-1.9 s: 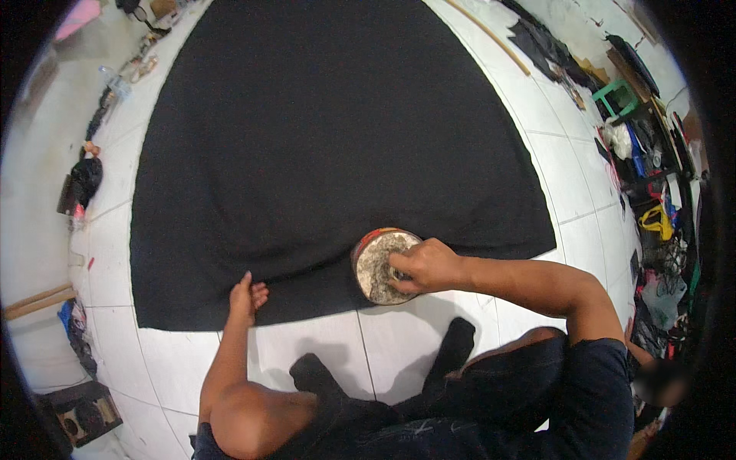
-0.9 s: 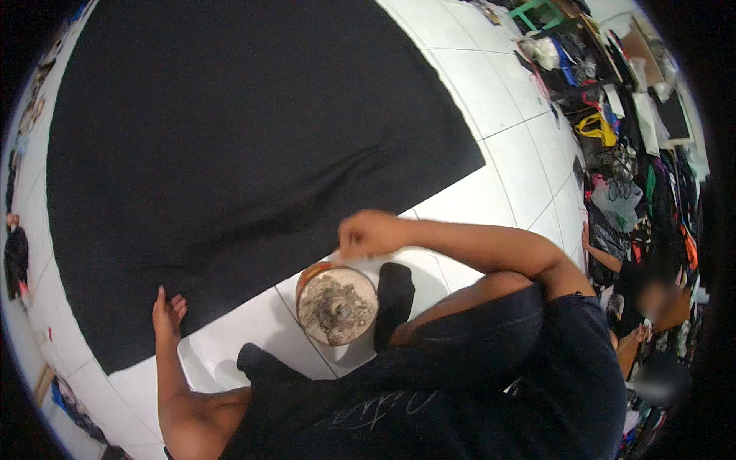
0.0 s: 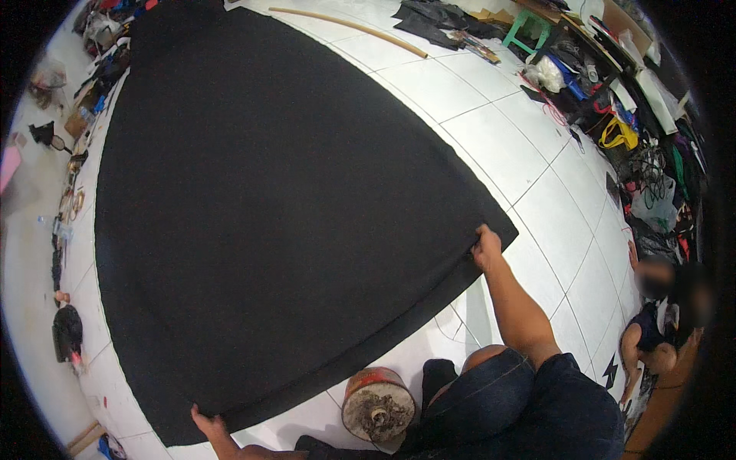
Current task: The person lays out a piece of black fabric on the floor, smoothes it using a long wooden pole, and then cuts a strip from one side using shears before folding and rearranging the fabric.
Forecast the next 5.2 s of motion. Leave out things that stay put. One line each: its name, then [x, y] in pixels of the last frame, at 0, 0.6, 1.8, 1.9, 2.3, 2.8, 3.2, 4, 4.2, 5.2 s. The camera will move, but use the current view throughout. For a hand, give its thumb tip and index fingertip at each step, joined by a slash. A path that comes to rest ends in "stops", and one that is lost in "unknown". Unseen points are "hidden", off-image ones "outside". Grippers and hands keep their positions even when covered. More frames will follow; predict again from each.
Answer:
large black fabric sheet: [270, 207] [281, 216] [343, 208] [349, 208] [353, 204] [346, 245] [310, 291] [168, 326] [138, 340] [148, 356]
left hand: [208, 402]/[199, 396] [66, 372]/[60, 365] [225, 397]/[227, 401] [227, 395]/[228, 398] [228, 390]/[229, 393] [225, 421]/[227, 418] [226, 421]/[228, 421] [208, 409]/[202, 407] [164, 423]/[163, 433] [186, 422]/[184, 434]
right hand: [485, 225]/[482, 225] outside [507, 240]/[512, 237] [507, 239]/[513, 237] [512, 239]/[518, 240] [504, 234]/[516, 220] [433, 290]/[428, 271] [418, 326]/[422, 286] [413, 319]/[421, 283] [438, 321]/[423, 303]

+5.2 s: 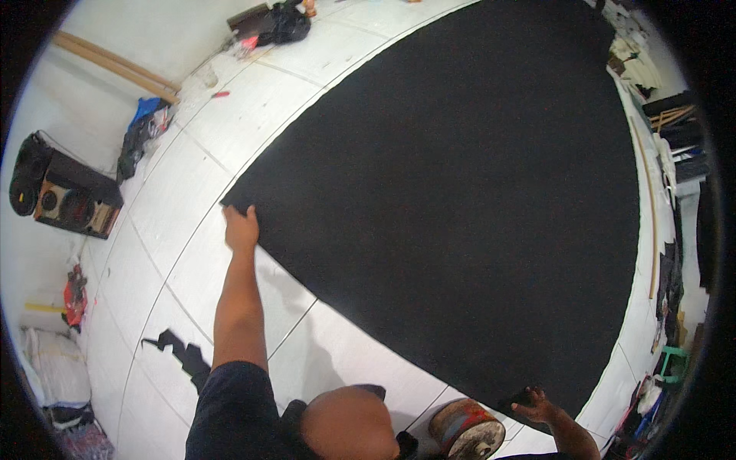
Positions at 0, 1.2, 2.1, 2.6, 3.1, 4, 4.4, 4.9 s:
large black fabric sheet: [460, 195] [474, 113] stops
round red cement-filled can: [467, 430] [467, 430] [460, 428] [501, 407] [518, 380] [513, 382] stops
left hand: [248, 210]/[224, 208] [403, 314]/[406, 277] [412, 339]/[431, 292] [401, 342]/[436, 293] [429, 349]/[440, 305] [608, 435]/[590, 430] [661, 354]/[653, 348] [698, 251]/[689, 248]
right hand: [511, 418]/[513, 397] [514, 390]/[531, 374] [463, 455]/[465, 440] [503, 425]/[516, 415] [524, 410]/[529, 405] outside unknown

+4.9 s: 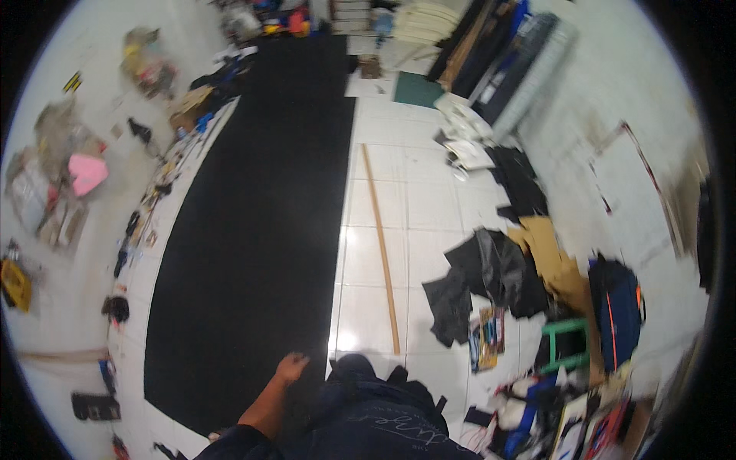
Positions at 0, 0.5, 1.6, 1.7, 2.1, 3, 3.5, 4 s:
large black fabric sheet: [265, 224] [265, 224] [265, 224] [265, 224] [265, 224] [265, 224] [309, 105] [316, 108]
left hand: [310, 358]/[303, 357] [305, 260]/[302, 261] [348, 129]/[345, 135] [348, 95]/[345, 101] [365, 75]/[360, 78] [351, 94]/[346, 97] [338, 90]/[332, 94] [341, 144]/[341, 149]
right hand: [442, 437]/[442, 442] [477, 243]/[479, 247] [407, 88]/[407, 93] [408, 76]/[409, 80] [391, 61]/[389, 64] [348, 65]/[352, 66] [331, 93]/[334, 95] [340, 64]/[339, 68]

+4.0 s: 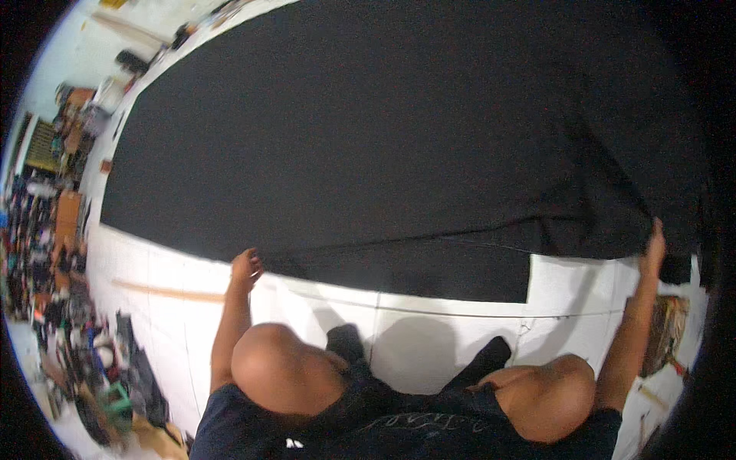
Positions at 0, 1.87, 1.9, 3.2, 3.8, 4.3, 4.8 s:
large black fabric sheet: [379, 144] [309, 170] [309, 165] [410, 188] [416, 203] [450, 198] [371, 137]
left hand: [256, 247]/[260, 246] [255, 262]/[248, 267] [256, 261]/[250, 266] [235, 255]/[238, 255] [248, 263]/[252, 264] [260, 259]/[246, 258] [303, 268]/[286, 250]
right hand: [657, 222]/[650, 222] [623, 257]/[621, 252] [625, 257]/[623, 252] [606, 210]/[599, 209] [563, 284]/[561, 289] [562, 290]/[564, 301] [553, 285]/[569, 285]

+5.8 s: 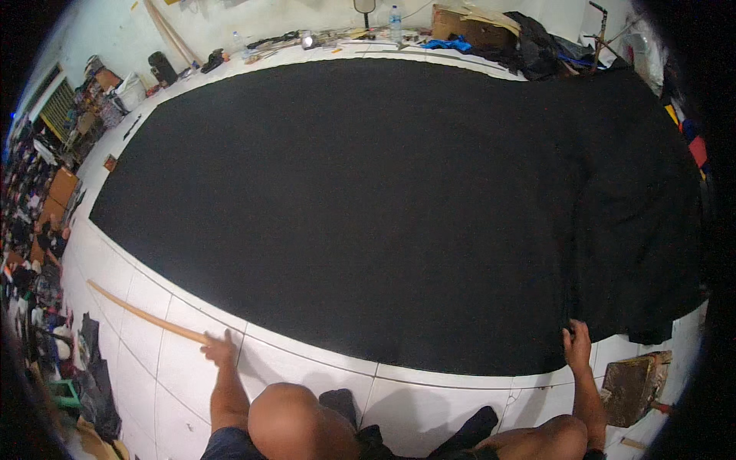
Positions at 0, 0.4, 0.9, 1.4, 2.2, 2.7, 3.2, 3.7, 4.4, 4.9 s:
long tan pole: [149, 317] [169, 323] [187, 332] [215, 221] [249, 135] [259, 142] [374, 136] [418, 190] [521, 211] [552, 199]
left hand: [233, 332]/[210, 331] [266, 340]/[263, 346] [282, 353]/[291, 352] [268, 279]/[244, 275] [270, 289]/[246, 282] unknown
right hand: [572, 329]/[578, 319] [462, 326]/[467, 305] [368, 375]/[368, 356] [370, 281]/[366, 260] [361, 175]/[359, 161] [375, 211]/[374, 193] [476, 239]/[479, 222] [520, 339]/[525, 322] [541, 375]/[554, 363] [550, 342]/[563, 332]

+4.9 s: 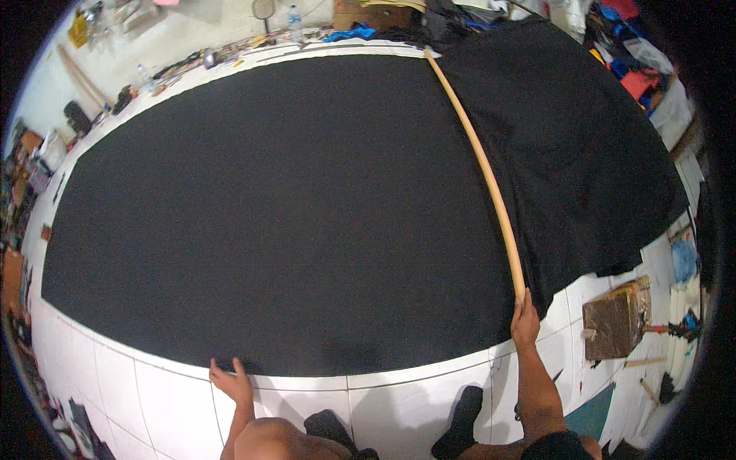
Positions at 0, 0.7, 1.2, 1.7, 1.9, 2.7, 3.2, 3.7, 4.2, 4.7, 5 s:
large black fabric sheet: [322, 207] [321, 216] [311, 214] [262, 243] [262, 243] [262, 243] [262, 243] [262, 243] [411, 252] [415, 271] [415, 271]
long tan pole: [485, 168] [318, 202] [466, 168] [304, 192] [223, 285] [200, 402] [218, 404] stops
black-handled shears: [557, 376] [557, 376] [557, 376] [557, 376] [557, 376] [557, 376] [550, 390] [546, 380] [512, 364] [523, 347] [519, 348]
left hand: [237, 362]/[212, 361] [228, 356]/[219, 365] [227, 356]/[226, 360] [246, 361]/[252, 369] [250, 364]/[258, 372] [218, 398]/[199, 388] [333, 313]/[334, 292] [469, 358]/[473, 342] [466, 358]/[466, 355] [475, 354]/[477, 344] [477, 352]/[478, 345]
right hand: [519, 303]/[530, 290] [434, 309]/[435, 289] [502, 300]/[512, 284] [431, 310]/[435, 291] [385, 337]/[378, 318] [509, 327]/[507, 311] [520, 399]/[526, 401] [505, 415]/[512, 414] [525, 412]/[526, 406] [554, 382]/[550, 384] [551, 388]/[547, 389]

